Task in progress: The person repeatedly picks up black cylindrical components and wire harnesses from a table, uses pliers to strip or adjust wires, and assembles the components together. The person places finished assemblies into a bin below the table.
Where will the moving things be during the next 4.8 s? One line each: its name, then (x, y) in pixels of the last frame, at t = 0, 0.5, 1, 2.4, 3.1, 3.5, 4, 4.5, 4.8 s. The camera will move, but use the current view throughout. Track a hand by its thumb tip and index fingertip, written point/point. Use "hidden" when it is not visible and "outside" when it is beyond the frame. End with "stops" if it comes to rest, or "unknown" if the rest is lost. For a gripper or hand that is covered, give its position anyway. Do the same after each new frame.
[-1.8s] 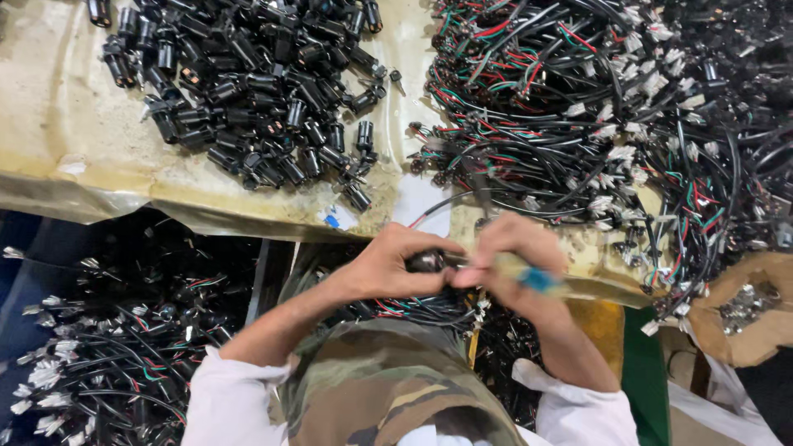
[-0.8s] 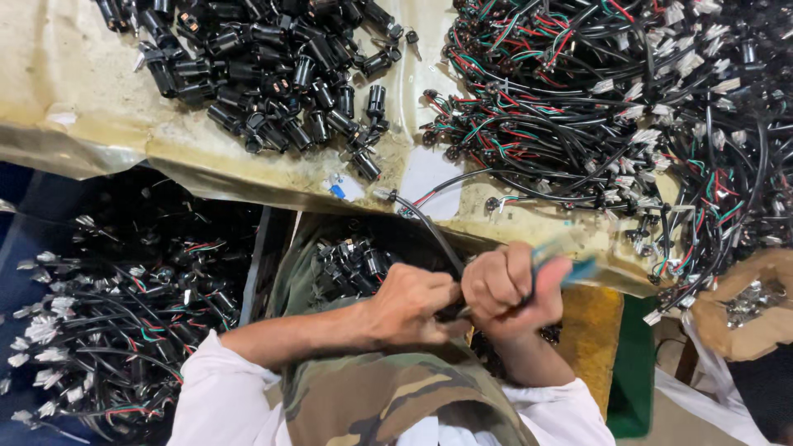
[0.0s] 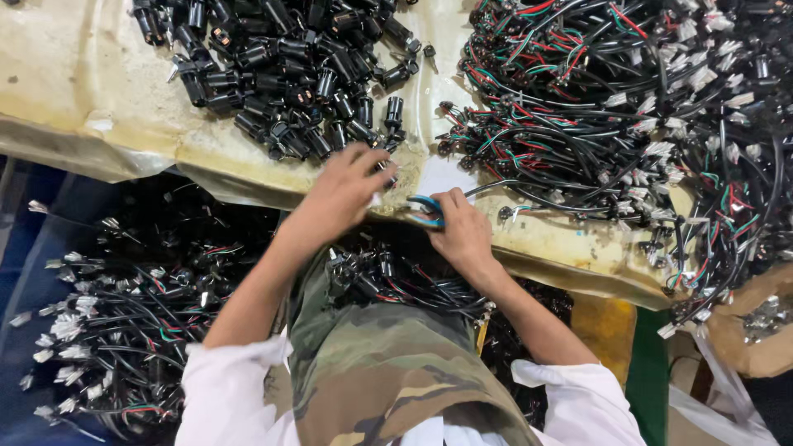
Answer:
blue and yellow handled pliers: (428, 213) (422, 231) (551, 274) (564, 211) (440, 205) (478, 193) (473, 246) (556, 281) (547, 286)
black cylindrical component: (383, 171) (397, 172) (443, 242) hidden hidden hidden hidden hidden hidden
black wire harness: (493, 186) (483, 183) (548, 145) (442, 288) hidden hidden hidden hidden hidden
black cylindrical component: (394, 111) (394, 111) (394, 111) (394, 111) (429, 167) (427, 211) (437, 261) (442, 276) (460, 311)
black wire harness: hidden hidden hidden hidden (513, 156) (528, 150) (479, 190) (473, 214) (496, 232)
left hand: (367, 202)/(389, 183) (401, 190)/(401, 155) (450, 262)/(454, 240) (401, 257)/(401, 240) (438, 178)/(427, 145) (447, 232)/(449, 205) (447, 287)/(449, 267) (454, 286)/(446, 274) (470, 323)/(457, 308)
right hand: (431, 230)/(434, 206) (414, 226)/(434, 219) (501, 244)/(512, 231) (558, 202)/(562, 196) (448, 215)/(442, 186) (453, 213)/(472, 197) (447, 271)/(458, 254) (518, 297)/(511, 278) (547, 292)/(509, 302)

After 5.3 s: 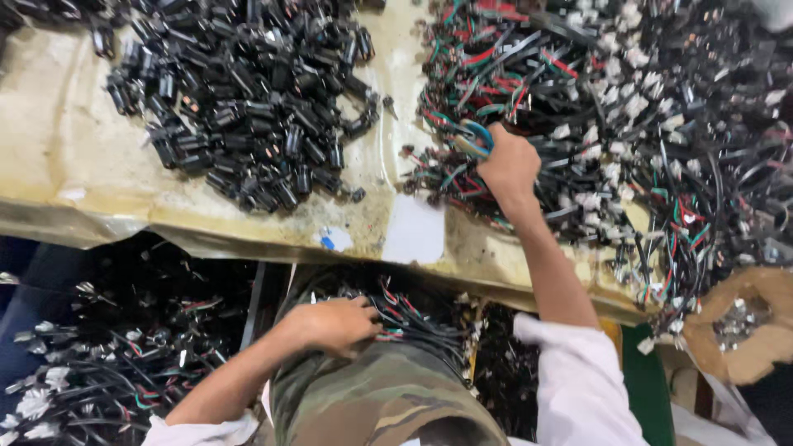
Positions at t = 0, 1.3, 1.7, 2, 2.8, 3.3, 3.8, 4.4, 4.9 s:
blue and yellow handled pliers: (475, 139) (428, 245) (435, 247) (540, 307) (514, 299) (531, 294) (405, 222) (419, 227) (448, 230)
black cylindrical component: hidden (378, 228) (395, 249) (411, 278) (436, 358) (384, 348) hidden hidden hidden
black wire harness: hidden (504, 221) (502, 222) (479, 287) (449, 274) (435, 352) hidden hidden hidden
black cylindrical component: hidden (352, 141) (352, 141) (352, 141) (352, 141) (352, 141) (353, 151) (371, 237) (382, 248)
black wire harness: hidden (423, 187) (423, 187) (423, 187) (423, 187) (423, 187) (439, 183) (458, 192) (465, 188)
left hand: (366, 342)/(384, 322) (399, 238)/(380, 215) (400, 251)/(407, 252) (424, 299)/(429, 278) (451, 368)/(443, 349) (398, 363)/(413, 348) (360, 152)/(366, 138) (392, 244)/(378, 219) (401, 260)/(402, 238)
right hand: (482, 148)/(495, 137) (432, 255)/(439, 238) (434, 245)/(444, 240) (454, 280)/(470, 268) (535, 297)/(499, 324) (470, 281)/(474, 283) (420, 227)/(417, 208) (412, 232)/(415, 215) (420, 238)/(423, 228)

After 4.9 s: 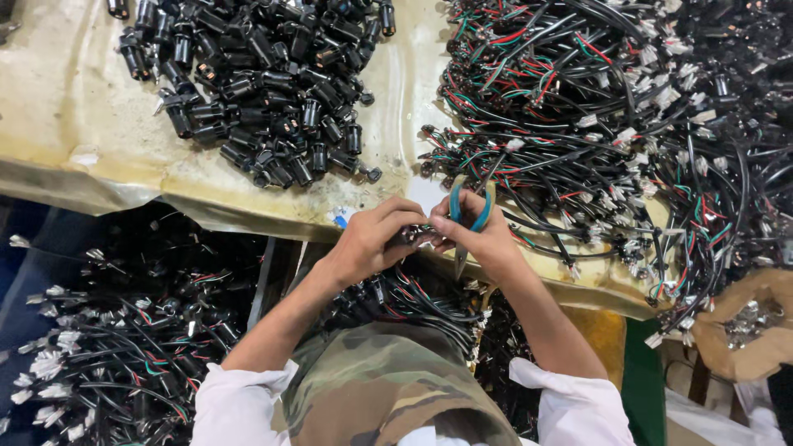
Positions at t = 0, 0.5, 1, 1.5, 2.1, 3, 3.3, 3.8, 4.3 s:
blue and yellow handled pliers: (468, 217) (490, 272) (429, 215) (464, 220) (514, 305) (535, 249) (708, 256) (420, 229) (429, 218)
black cylindrical component: (409, 234) (417, 254) (365, 248) (391, 241) (422, 299) hidden hidden hidden hidden
black wire harness: (491, 173) (486, 202) (475, 194) (466, 187) (456, 238) (449, 326) hidden hidden hidden
black cylindrical component: (344, 161) (344, 161) (344, 161) (344, 161) (344, 161) (344, 161) (344, 161) (368, 192) (376, 239)
black wire harness: hidden hidden hidden hidden (557, 256) (559, 247) (706, 224) (472, 169) (489, 153)
left hand: (419, 245)/(421, 222) (427, 258)/(435, 267) (403, 258)/(399, 244) (399, 239)/(414, 215) (439, 307)/(437, 289) (387, 326)/(411, 296) (350, 221)/(364, 199) (375, 214)/(370, 187) (400, 257)/(382, 231)
right hand: (439, 223)/(442, 213) (446, 257)/(452, 248) (428, 225)/(422, 205) (444, 229)/(449, 214) (479, 313)/(477, 287) (527, 251)/(540, 236) (646, 224)/(647, 220) (419, 239)/(423, 214) (441, 232)/(439, 208)

